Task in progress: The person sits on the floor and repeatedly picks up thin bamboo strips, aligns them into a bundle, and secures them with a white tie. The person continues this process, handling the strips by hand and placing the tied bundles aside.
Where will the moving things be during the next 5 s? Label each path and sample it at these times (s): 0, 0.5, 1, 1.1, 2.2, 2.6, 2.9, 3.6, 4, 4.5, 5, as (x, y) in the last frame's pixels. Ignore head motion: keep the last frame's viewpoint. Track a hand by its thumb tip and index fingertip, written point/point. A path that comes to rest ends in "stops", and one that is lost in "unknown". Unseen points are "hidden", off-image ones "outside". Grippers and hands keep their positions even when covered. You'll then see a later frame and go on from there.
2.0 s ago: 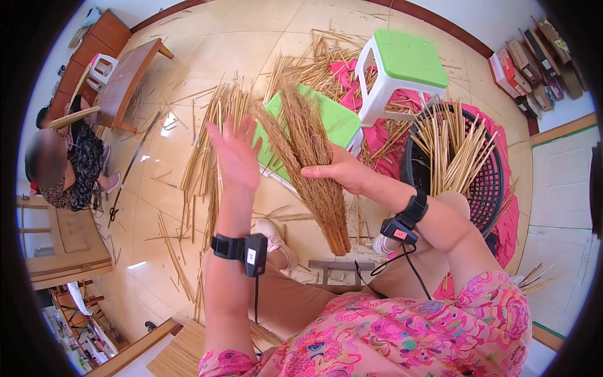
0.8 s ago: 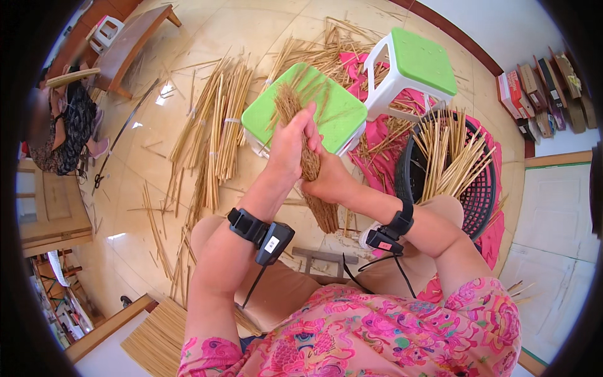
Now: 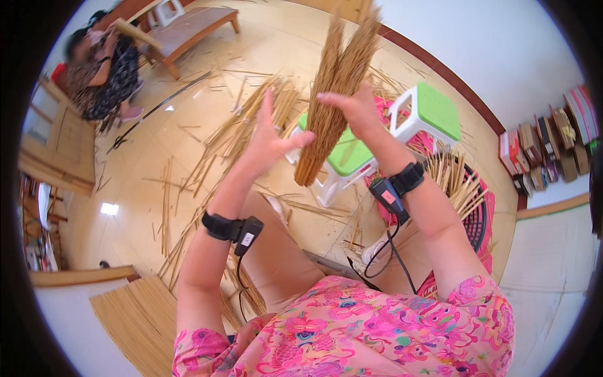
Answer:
brown bundle of dried reed tops: (334, 102) (170, 224) (222, 327) (221, 328) (214, 306) (214, 306) (214, 306) (214, 306) hidden hidden hidden
golden bundle of dried reed tops: hidden (257, 277) (257, 277) (257, 277) (257, 277) (251, 262) (246, 259) (296, 130) (381, 120) (386, 131) (379, 141)
left hand: (308, 132)/(266, 88) (162, 219)/(158, 208) (231, 330)/(223, 331) (232, 332)/(223, 335) (258, 271)/(243, 269) (248, 238)/(232, 243) (243, 234)/(234, 238) (278, 143)/(285, 119) (395, 121)/(393, 109) (399, 102)/(393, 116) (365, 78)/(365, 91)
right hand: (320, 96)/(327, 77) (235, 163)/(232, 140) (281, 180)/(274, 168) (279, 181)/(272, 171) (280, 185)/(276, 178) (282, 194)/(276, 187) (282, 196)/(276, 189) (295, 199)/(290, 153) (360, 157)/(369, 142) (365, 173)/(369, 160) (369, 177)/(375, 167)

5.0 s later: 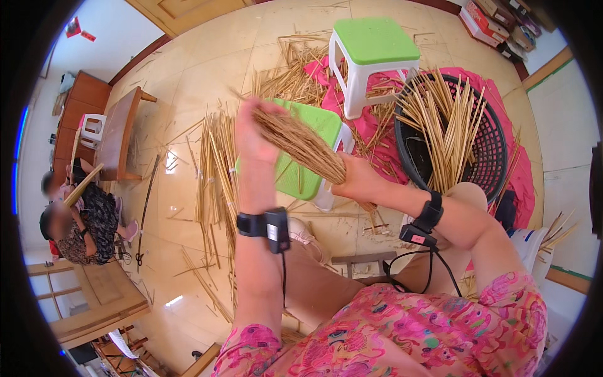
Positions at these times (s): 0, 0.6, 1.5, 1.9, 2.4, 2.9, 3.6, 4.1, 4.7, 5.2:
golden bundle of dried reed tops: (311, 153) (323, 142) (349, 165) (340, 163) (351, 176) (332, 169) (332, 172) (338, 179) (334, 173) (330, 170)
left hand: (248, 94)/(260, 107) (334, 131)/(337, 117) (353, 173)/(371, 161) (356, 147)/(357, 147) (365, 163)/(372, 154) (354, 150)/(352, 150) (359, 153)/(353, 160) (362, 154)/(359, 161) (356, 145)/(354, 153) (350, 144)/(347, 150)
right hand: (333, 185)/(334, 166) (328, 197)/(319, 190) (343, 152)/(330, 143) (354, 115)/(341, 106) (350, 106)/(345, 126) (379, 90)/(378, 84) (368, 127)/(364, 120) (359, 127)/(366, 121) (356, 114)/(362, 111) (352, 130)/(356, 122)

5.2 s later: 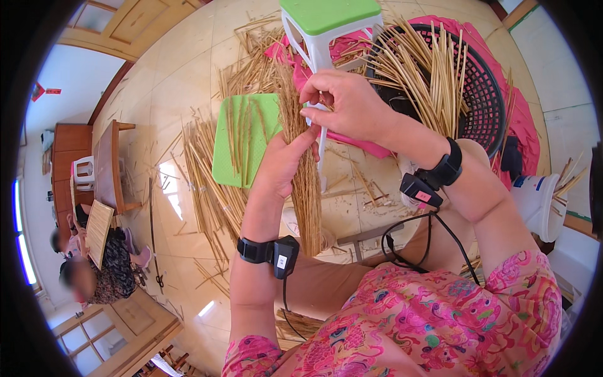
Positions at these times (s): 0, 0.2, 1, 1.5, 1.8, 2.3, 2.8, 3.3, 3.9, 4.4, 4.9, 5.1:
left hand: (313, 127)/(313, 134) (318, 128)/(317, 130) (325, 136)/(320, 140) (319, 128)/(318, 128) (319, 130)/(319, 131) (326, 130)/(323, 133) (312, 124)/(309, 127) (317, 128)/(313, 131) (315, 135)/(316, 140) (316, 137)/(322, 135) (323, 134)/(325, 136) (321, 135)/(326, 136)
right hand: (308, 113)/(312, 102) (310, 108)/(308, 98) (315, 104)/(320, 98) (314, 101)/(314, 90) (311, 96)/(307, 83) (317, 92)/(326, 89) (320, 92)/(320, 86) (314, 95)/(312, 89) (336, 69)/(343, 69) (307, 88)/(295, 82) (313, 76)/(320, 74) (340, 33)/(345, 39)

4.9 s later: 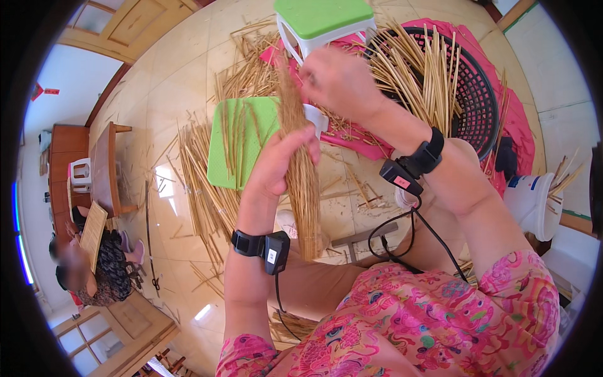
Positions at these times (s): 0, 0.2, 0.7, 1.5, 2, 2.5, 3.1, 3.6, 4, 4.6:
golden bundle of dried reed tops: (301, 162) (301, 156) (302, 158) (293, 154) (296, 156) (298, 157) (299, 167) (300, 169) (299, 172) (299, 174)
left hand: (317, 134)/(319, 137) (315, 136)/(319, 137) (302, 140)/(311, 118) (306, 131)/(304, 120) (307, 133)/(307, 131) (308, 135)/(306, 134) (314, 137)/(313, 129) (316, 139)/(315, 135) (314, 145)/(315, 138) (312, 143)/(313, 133)
right hand: (308, 78)/(314, 75) (334, 35)/(340, 41) (289, 128)/(289, 122) (306, 92)/(306, 74) (308, 105)/(305, 98) (307, 104)/(309, 99) (316, 95)/(311, 84) (308, 101)/(305, 95) (330, 58)/(341, 56) (305, 93)/(302, 86)

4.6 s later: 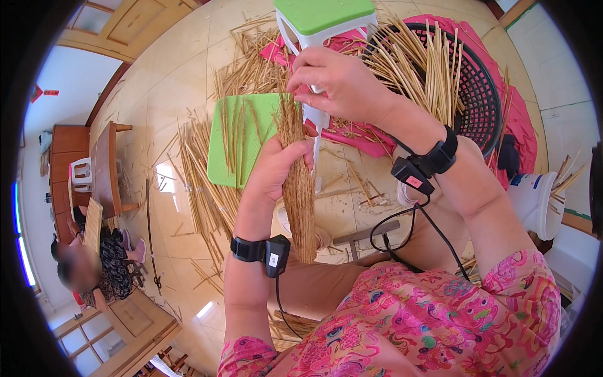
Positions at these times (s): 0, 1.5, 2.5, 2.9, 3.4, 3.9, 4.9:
golden bundle of dried reed tops: (298, 173) (292, 174) (307, 170) (301, 156) (294, 155) (290, 160) (284, 170)
left hand: (311, 141)/(312, 131) (304, 142)/(308, 137) (291, 151)/(319, 124) (312, 151)/(307, 114) (306, 127)/(303, 122) (299, 124)/(301, 128) (290, 135)/(299, 132)
right hand: (303, 91)/(300, 84) (321, 42)/(330, 52) (289, 133)/(287, 130) (286, 109)/(290, 105) (289, 83)/(297, 81) (301, 101)/(295, 89) (310, 103)/(315, 96)

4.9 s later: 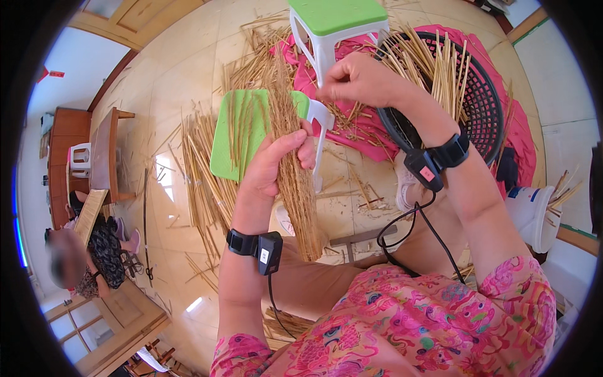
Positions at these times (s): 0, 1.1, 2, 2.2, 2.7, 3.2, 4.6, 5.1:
golden bundle of dried reed tops: (293, 165) (299, 163) (296, 150) (298, 151) (292, 150) (271, 159) (278, 159) (271, 155)
left hand: (302, 131)/(310, 129) (312, 130)/(318, 128) (316, 126)/(307, 120) (318, 133)/(312, 122) (310, 122)/(304, 120) (298, 128)/(277, 120) (304, 129)/(286, 123) (297, 125)/(278, 121)
right hand: (323, 101)/(327, 95) (321, 114)/(322, 108) (295, 118)/(295, 109) (297, 119)/(294, 112) (299, 100)/(306, 84) (310, 95)/(305, 89) (308, 95)/(308, 87) (318, 86)/(322, 80)

